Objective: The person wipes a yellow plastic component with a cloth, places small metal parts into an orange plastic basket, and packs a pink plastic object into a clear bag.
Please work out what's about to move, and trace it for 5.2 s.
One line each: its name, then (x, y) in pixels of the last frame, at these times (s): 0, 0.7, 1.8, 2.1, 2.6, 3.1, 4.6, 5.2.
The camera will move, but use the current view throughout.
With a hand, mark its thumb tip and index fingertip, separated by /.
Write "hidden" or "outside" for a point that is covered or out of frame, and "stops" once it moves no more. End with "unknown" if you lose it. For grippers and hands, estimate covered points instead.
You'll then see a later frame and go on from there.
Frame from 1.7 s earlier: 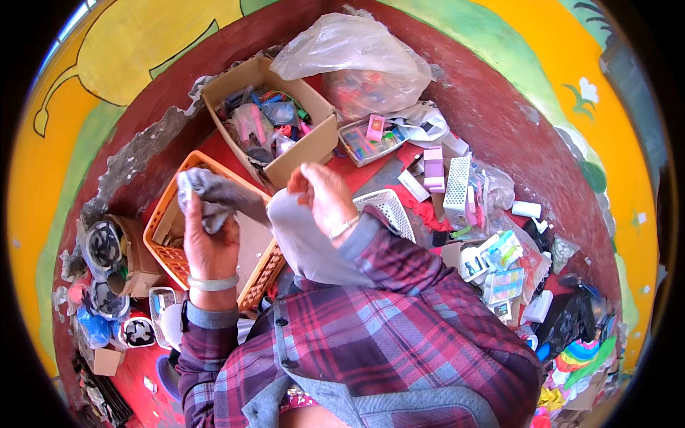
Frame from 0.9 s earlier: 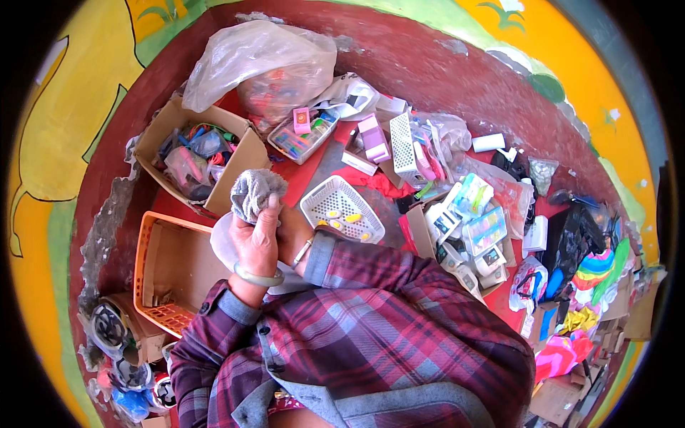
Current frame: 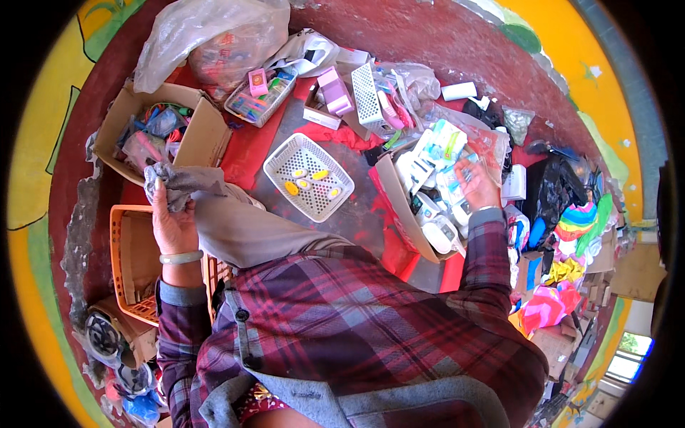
gray cloth: (184, 182) (159, 217) (155, 316) (154, 314) (147, 391) (156, 376) (129, 329) (142, 351)
orange plastic basket: (150, 262) (150, 262) (150, 262) (150, 262) (146, 275) (109, 276) (134, 297) (107, 295)
left hand: (157, 186)/(162, 174) (140, 229)/(140, 213) (171, 315)/(161, 309) (161, 317)/(154, 315) (148, 396)/(142, 396) (161, 376)/(148, 373) (133, 333)/(126, 318) (152, 353)/(131, 333)
right hand: (475, 164)/(467, 162) (431, 175)/(422, 175) (151, 322)/(152, 313) (171, 299)/(178, 294) (172, 276)/(172, 270) (59, 256)/(69, 252) (176, 211)/(173, 219) (106, 218)/(116, 219)

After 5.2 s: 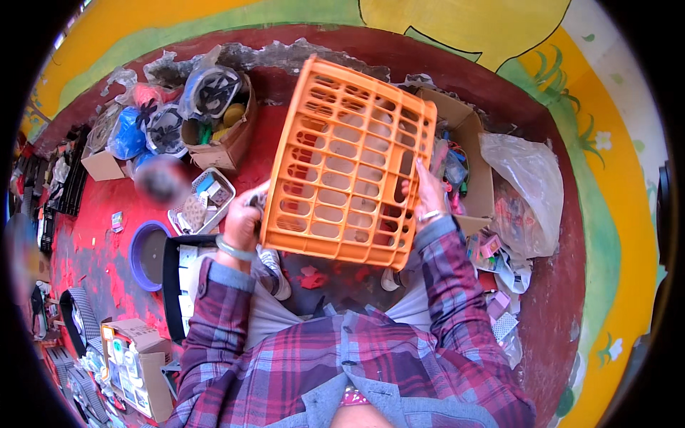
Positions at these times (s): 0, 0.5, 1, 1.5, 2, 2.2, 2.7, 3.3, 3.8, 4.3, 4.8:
gray cloth: (258, 201) (304, 284) (311, 297) (332, 290) (335, 281) (324, 269) (388, 239) (408, 234) (388, 239) (387, 174) (363, 118)
orange plastic basket: (348, 166) (315, 188) (302, 210) (319, 175) (321, 190) (331, 198) (331, 198) (347, 197) (330, 193) (330, 187) (328, 182)
left hand: (263, 222)/(280, 184) (301, 275)/(307, 265) (307, 296)/(313, 285) (330, 288)/(340, 280) (331, 290)/(346, 276) (323, 274)/(332, 255) (342, 280)/(351, 250) (293, 224)/(268, 208) (265, 221)/(260, 215) (268, 223)/(260, 219) (267, 228)/(259, 223)
right hand: (420, 159)/(411, 165) (358, 139)/(364, 147) (322, 157)/(349, 149) (331, 213)/(341, 209) (324, 247)/(330, 239) (336, 248)/(337, 241) (428, 223)/(413, 215) (410, 243)/(416, 238) (396, 249)/(407, 232) (395, 170)/(404, 158) (334, 128)/(338, 118)

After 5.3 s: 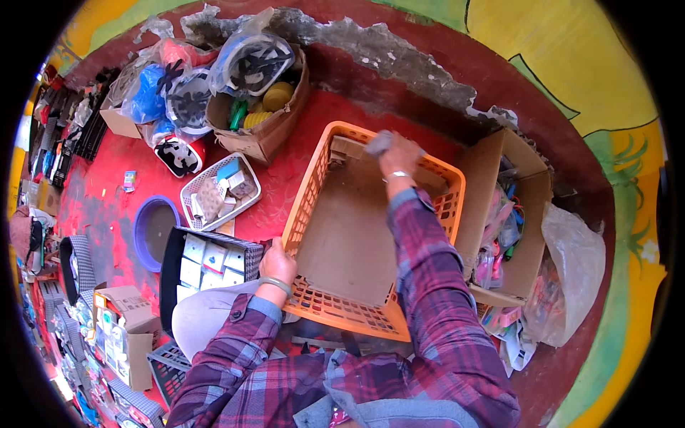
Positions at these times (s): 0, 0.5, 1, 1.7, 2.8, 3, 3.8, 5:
gray cloth: (379, 143) (367, 143) (320, 153) (301, 198) (286, 285) (332, 303) (340, 309) (419, 299)
orange plastic basket: (369, 230) (365, 231) (365, 232) (350, 238) (336, 283) (344, 288) (357, 285) (365, 266)
left hand: (286, 254)/(281, 247) (287, 254)/(282, 247) (287, 245)/(280, 231) (166, 220)/(183, 211) (205, 192)/(222, 189) (214, 191)/(230, 189) (263, 193)/(281, 193) (342, 321)/(347, 316)
right hand: (392, 145)/(394, 136) (375, 143)/(381, 126) (301, 194)/(297, 176) (282, 237)/(286, 210) (299, 324)/(289, 304) (348, 328)/(339, 310) (324, 321)/(317, 306) (420, 305)/(439, 301)

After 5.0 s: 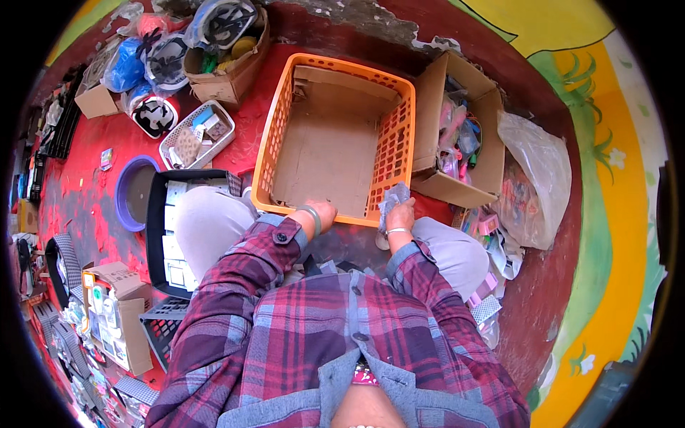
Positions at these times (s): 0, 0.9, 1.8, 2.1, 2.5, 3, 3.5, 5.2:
gray cloth: (394, 199) (398, 113) (349, 69) (316, 60) (318, 67) hidden hidden (474, 240)
orange plastic basket: (336, 141) (331, 137) (329, 130) (327, 132) (331, 130) (337, 107) (352, 108) (339, 100)
cardboard box of colorful jump ropes: (458, 131) (458, 131) (458, 131) (458, 131) (458, 131) (458, 131) (466, 136) (466, 216)
clear bag with pink jump rope: (451, 123) (451, 123) (451, 123) (451, 123) (451, 123) (451, 123) (451, 123) (458, 210)
left hand: (325, 223)/(329, 220) (321, 226)/(320, 224) (324, 228)/(324, 222) (326, 228)/(326, 221) (322, 229)/(323, 223) (314, 179)/(316, 177) (334, 186)/(335, 170) (379, 196)/(377, 193)
right hand: (396, 204)/(414, 199) (409, 98)/(414, 100) (317, 56)/(320, 60) (287, 58)/(289, 55) (329, 48)/(329, 54) (468, 172)/(460, 164) (447, 185)/(446, 185) (492, 218)/(488, 213)

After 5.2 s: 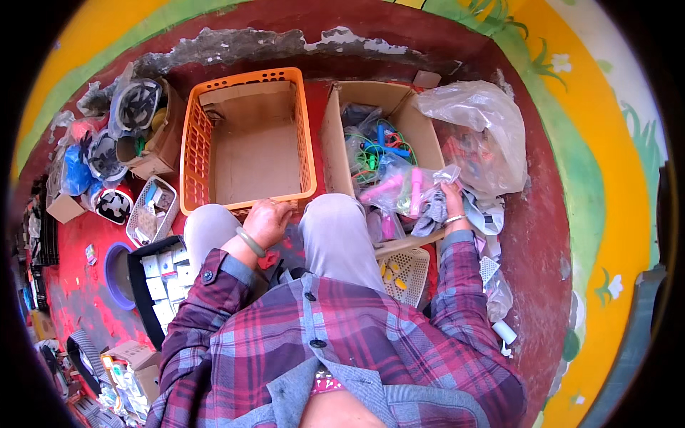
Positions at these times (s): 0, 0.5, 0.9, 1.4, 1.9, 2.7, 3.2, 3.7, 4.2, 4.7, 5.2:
gray cloth: (431, 212) (506, 197) (362, 246) (355, 237) (296, 190) (240, 206) (193, 245) (198, 224) (249, 273) (170, 289) (190, 248)
clear bag with pink jump rope: (401, 189) (449, 169) (298, 181) (237, 210) (214, 243) (215, 262) (212, 263) (210, 265) (208, 267) (192, 279) (206, 282)
left hand: (290, 214)/(290, 211) (296, 202)/(297, 194) (226, 230)/(262, 193) (182, 241)/(202, 209) (173, 290)/(180, 234) (187, 298)/(189, 267) (199, 281)/(193, 258) (193, 282)/(191, 262) (188, 283)/(189, 266) (185, 301)/(182, 277) (191, 297)/(188, 277)
right hand: (441, 182)/(437, 179) (510, 157)/(491, 147) (367, 154)/(335, 152) (355, 189)/(337, 190) (336, 182)/(343, 100) (258, 214)/(246, 202) (217, 255)/(201, 247) (219, 232)/(206, 219) (271, 300)/(253, 305) (206, 308)/(186, 293) (203, 242)/(198, 223)

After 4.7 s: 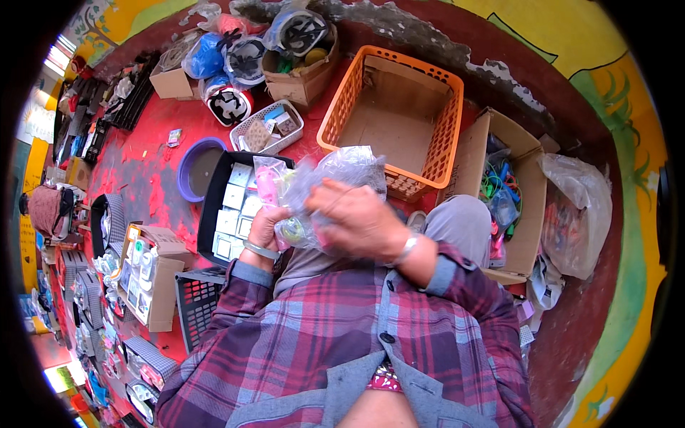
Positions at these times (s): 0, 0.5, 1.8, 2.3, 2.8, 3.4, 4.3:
gray cloth: (304, 187) (324, 170) (357, 148) (303, 183) (349, 133) (345, 190) (344, 174)
clear bag with pink jump rope: (305, 198) (314, 209) (325, 198) (367, 178) (346, 193) (338, 179) (335, 185)
left hand: (292, 212)/(299, 190) (297, 212)/(303, 194) (302, 205)/(316, 172) (325, 192)/(331, 169) (343, 212)/(346, 174) (281, 176)/(293, 171) (306, 183)/(319, 172)
right hand: (331, 224)/(318, 200) (343, 171)/(345, 153) (402, 117)/(390, 118) (307, 187)/(294, 164) (360, 118)/(351, 124) (304, 210)/(284, 200) (334, 210)/(314, 194)

